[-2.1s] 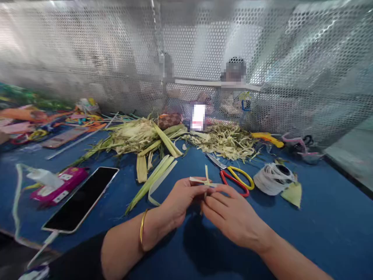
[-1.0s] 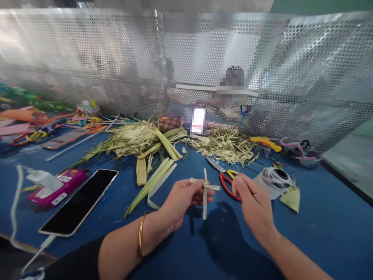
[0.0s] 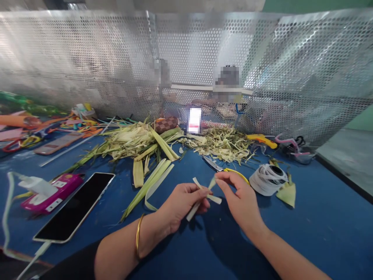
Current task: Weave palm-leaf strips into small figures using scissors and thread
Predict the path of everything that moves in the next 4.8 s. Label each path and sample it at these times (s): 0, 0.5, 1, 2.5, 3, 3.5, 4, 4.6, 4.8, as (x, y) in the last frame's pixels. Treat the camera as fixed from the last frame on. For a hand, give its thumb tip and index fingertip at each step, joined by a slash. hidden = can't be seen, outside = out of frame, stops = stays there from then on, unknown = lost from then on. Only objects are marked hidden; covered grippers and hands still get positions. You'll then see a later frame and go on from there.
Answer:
cross-shaped woven leaf figure: (205, 194) (204, 183) (201, 182) (200, 192) stops
wide pale leaf strip: hidden hidden hidden (197, 114) (181, 158) (199, 183) (202, 178) (198, 179) (197, 181)
left hand: (213, 189)/(213, 195) (211, 189)/(208, 189) (206, 184)/(206, 182) (216, 202)/(206, 203) (187, 163)/(189, 165) (186, 162)/(186, 178) (190, 163)/(189, 174) (202, 179)/(202, 189) (209, 190)/(206, 197)
right hand: (219, 179)/(216, 179) (207, 210)/(195, 203) (208, 190)/(207, 197) (200, 121)/(199, 123) (183, 163)/(189, 175) (210, 202)/(210, 198) (218, 195)/(219, 195) (217, 193)/(215, 196) (213, 194)/(211, 198)

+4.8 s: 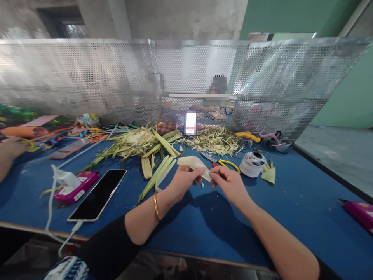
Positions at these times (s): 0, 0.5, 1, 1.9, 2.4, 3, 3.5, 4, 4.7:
wide pale leaf strip: (197, 164) (193, 166) (199, 163) (200, 166) (206, 173) (204, 169) (200, 160) (202, 144) (206, 143)
scissors with red and yellow handles: (219, 164) (219, 164) (219, 164) (219, 164) (219, 164) (219, 166) (221, 166) (228, 162) (227, 166)
left hand: (206, 169)/(204, 175) (187, 151)/(190, 158) (202, 157)/(201, 166) (202, 168)/(201, 173) (185, 153)/(189, 152) (203, 173)/(206, 182) (200, 164)/(199, 168) (202, 147)/(203, 152) (208, 144)/(207, 146)
right hand: (209, 172)/(208, 177) (204, 182)/(209, 188) (210, 172)/(214, 180) (206, 174)/(209, 181) (217, 172)/(220, 178) (229, 169)/(224, 166) (230, 175)/(226, 164) (220, 165)/(220, 160) (217, 166)/(216, 161)

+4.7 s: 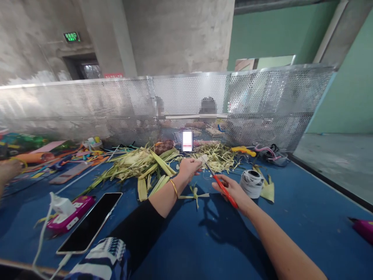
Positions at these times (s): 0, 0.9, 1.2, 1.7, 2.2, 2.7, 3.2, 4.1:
wide pale leaf strip: (201, 161) (196, 164) (200, 174) (210, 193) (213, 196) (214, 200) (198, 184) (201, 182)
scissors with red and yellow handles: (220, 185) (222, 189) (221, 190) (220, 197) stops
left hand: (202, 162)/(202, 164) (203, 159)/(202, 163) (206, 168)/(203, 173) (218, 184)/(213, 190) (215, 182)/(213, 189) (214, 182)/(214, 189) (197, 167)/(198, 174) (201, 169)/(198, 177)
right hand: (210, 185)/(211, 180) (223, 191)/(224, 187) (224, 191)/(223, 188) (212, 182)/(217, 185) (213, 184)/(216, 185) (214, 184)/(217, 189) (236, 211)/(239, 214) (227, 173)/(228, 164)

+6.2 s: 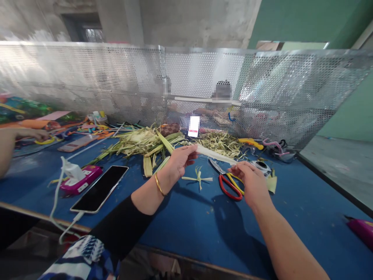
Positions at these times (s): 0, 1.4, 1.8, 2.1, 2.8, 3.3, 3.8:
wide pale leaf strip: (213, 155) (218, 171) (222, 169) (220, 166) (199, 143) (207, 144) (209, 150)
scissors with red and yellow handles: (226, 177) (226, 177) (226, 177) (238, 180) (228, 172) (236, 171) (239, 170)
left hand: (198, 145)/(197, 150) (224, 175)/(221, 176) (223, 170)/(224, 182) (219, 162)/(217, 178) (201, 147)/(201, 153) (208, 146)/(208, 152) (211, 148)/(212, 153)
right hand: (235, 164)/(237, 170) (228, 171)/(228, 177) (231, 167)/(230, 173) (227, 167)/(225, 173) (223, 176)/(220, 165) (217, 171)/(219, 166) (221, 167)/(221, 169)

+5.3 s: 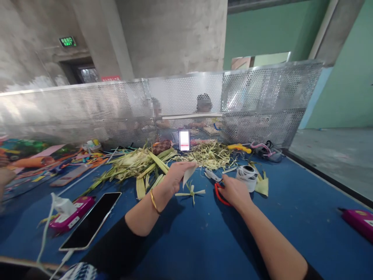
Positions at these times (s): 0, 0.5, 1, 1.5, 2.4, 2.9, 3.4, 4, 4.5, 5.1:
wide pale leaf strip: hidden (192, 194) (194, 181) (191, 191) (203, 203) (204, 202) (213, 176) (222, 175) (203, 203) (205, 193)
right hand: (221, 186)/(222, 183) (195, 182)/(196, 186) (202, 183)/(204, 180) (195, 197)/(198, 200) (201, 189)/(202, 192) (203, 187)/(204, 193) (221, 167)/(222, 170) (227, 164)/(227, 167) (206, 184)/(209, 187) (210, 179)/(211, 179)

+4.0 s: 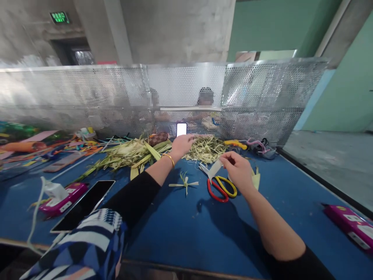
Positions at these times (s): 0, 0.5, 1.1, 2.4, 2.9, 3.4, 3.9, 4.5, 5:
wide pale leaf strip: (215, 168) (195, 194) (197, 185) (187, 172) (188, 179) (194, 187) (186, 174) (188, 174) (193, 176)
left hand: (193, 141)/(194, 138) (201, 188)/(195, 185) (198, 196)/(207, 187) (192, 178)/(191, 181) (194, 180)/(193, 183) (197, 184)/(195, 184) (192, 182)/(190, 182) (194, 180)/(193, 185) (197, 182)/(193, 187)
right hand: (221, 158)/(221, 161) (199, 176)/(202, 179) (203, 171)/(204, 172) (193, 182)/(193, 185) (195, 182)/(197, 183) (193, 182)/(198, 181) (194, 183)/(190, 184) (196, 181)/(195, 185) (196, 183)/(197, 183)

